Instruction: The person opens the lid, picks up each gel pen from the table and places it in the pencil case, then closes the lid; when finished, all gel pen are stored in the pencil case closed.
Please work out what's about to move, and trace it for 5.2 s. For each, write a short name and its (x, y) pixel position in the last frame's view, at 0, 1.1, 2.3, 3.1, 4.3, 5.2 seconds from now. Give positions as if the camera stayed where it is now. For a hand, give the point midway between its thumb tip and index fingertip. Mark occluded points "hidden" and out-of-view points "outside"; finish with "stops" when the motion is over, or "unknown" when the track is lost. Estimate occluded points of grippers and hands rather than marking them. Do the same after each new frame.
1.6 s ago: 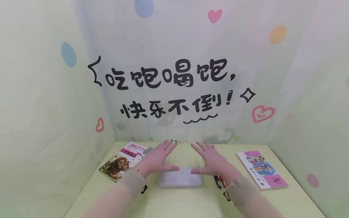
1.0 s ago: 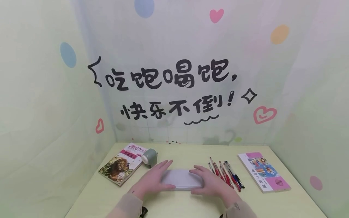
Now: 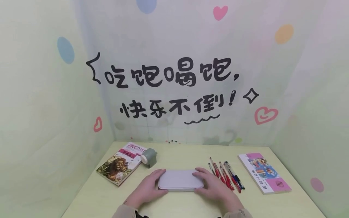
black gel pen: (236, 176) (236, 176) hidden (234, 173) (233, 172) (188, 174)
right hand: (194, 183) (202, 166) (218, 166) (241, 181) (238, 179) (193, 178)

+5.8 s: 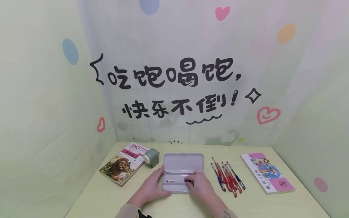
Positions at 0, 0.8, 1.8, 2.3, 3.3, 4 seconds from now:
blue gel pen: (237, 176) (237, 176) (235, 175) (235, 174) (226, 169) (193, 174)
right hand: (186, 184) (195, 178) (241, 178) (242, 183) (231, 172) (200, 178)

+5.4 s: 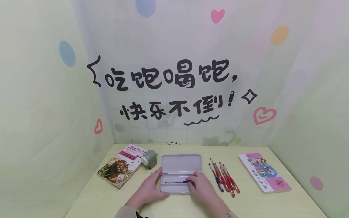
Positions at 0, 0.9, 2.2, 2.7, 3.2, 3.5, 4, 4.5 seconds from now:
red gel pen: (231, 179) hidden (230, 177) (230, 177) (230, 176) (225, 171) (202, 171) (187, 176)
right hand: (187, 184) (214, 173) (235, 182) (236, 183) (236, 182) (230, 176) (207, 175) (192, 181)

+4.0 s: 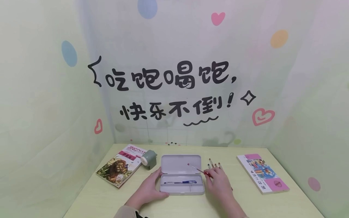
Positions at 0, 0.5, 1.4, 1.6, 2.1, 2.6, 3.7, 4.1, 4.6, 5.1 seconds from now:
red gel pen: (202, 171) (186, 176) (180, 181) stops
right hand: (206, 175) (192, 181) (185, 184) (185, 184) (191, 180) (210, 175) (228, 178) (230, 181) (231, 183) (232, 180)

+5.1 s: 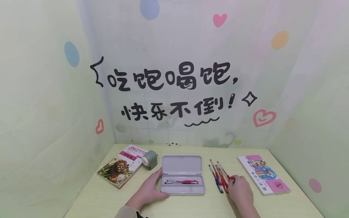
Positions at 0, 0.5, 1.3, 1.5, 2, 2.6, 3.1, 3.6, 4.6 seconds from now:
red gel pen: (226, 174) (212, 169) (184, 176) stops
right hand: (233, 181) (217, 174) (193, 180) (191, 181) (190, 181) (195, 179) (210, 175) (223, 176) (227, 183)

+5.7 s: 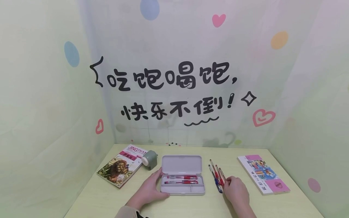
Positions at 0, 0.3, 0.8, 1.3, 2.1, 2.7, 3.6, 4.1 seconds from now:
red gel pen: (225, 180) (223, 177) (205, 172) (184, 174) (180, 177) (182, 176) stops
right hand: (228, 184) (225, 179) (206, 175) (189, 179) (181, 180) (191, 179) (220, 179) (224, 184)

